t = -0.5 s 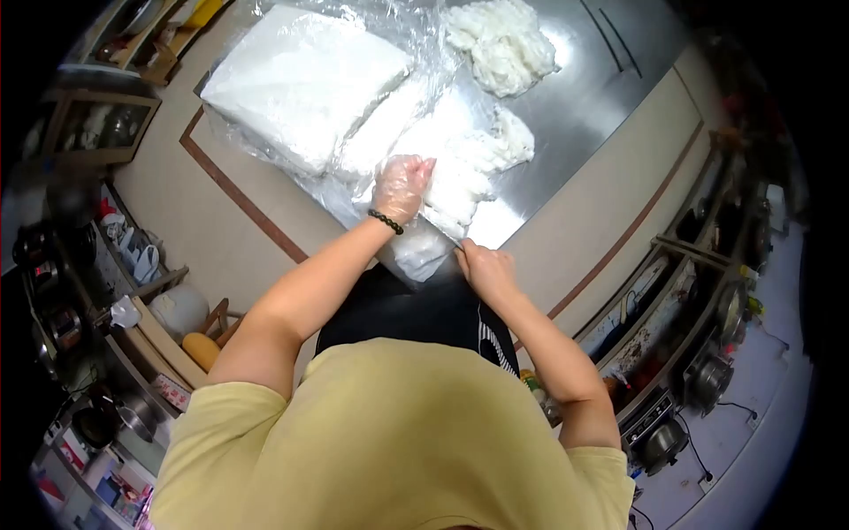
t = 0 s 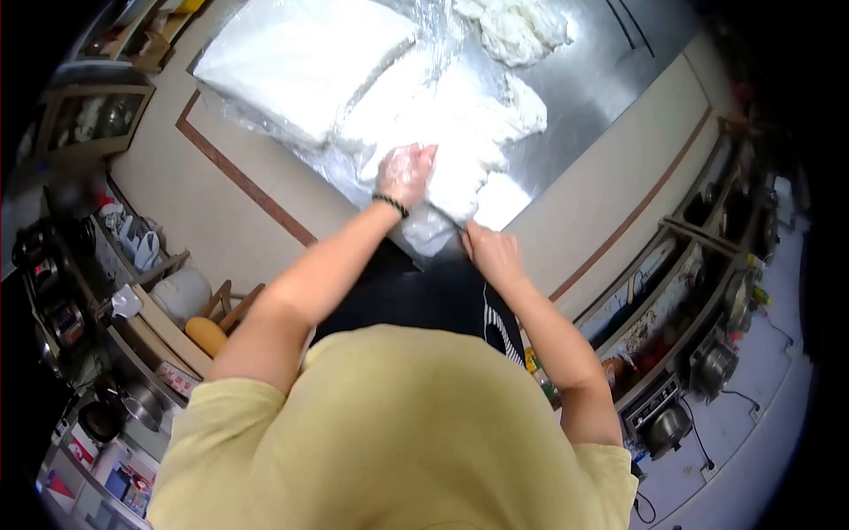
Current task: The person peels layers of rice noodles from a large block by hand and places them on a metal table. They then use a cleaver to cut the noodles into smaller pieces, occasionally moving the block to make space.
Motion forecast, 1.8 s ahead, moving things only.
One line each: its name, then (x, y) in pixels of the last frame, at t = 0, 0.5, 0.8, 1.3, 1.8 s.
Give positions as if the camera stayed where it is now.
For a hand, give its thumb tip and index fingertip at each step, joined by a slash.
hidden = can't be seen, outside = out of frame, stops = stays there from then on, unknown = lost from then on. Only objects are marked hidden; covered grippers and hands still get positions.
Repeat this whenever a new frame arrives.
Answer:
steel cleaver: (448, 219) (438, 218) (427, 221) (427, 230) (571, 154)
left hand: (434, 149)/(423, 156) (417, 148)/(410, 155) (405, 152)/(397, 157) (345, 184)/(346, 181) (404, 204)/(410, 214)
right hand: (466, 231)/(476, 233) (456, 237)/(465, 239) (450, 244)/(458, 245) (461, 260)/(471, 260) (569, 182)/(567, 190)

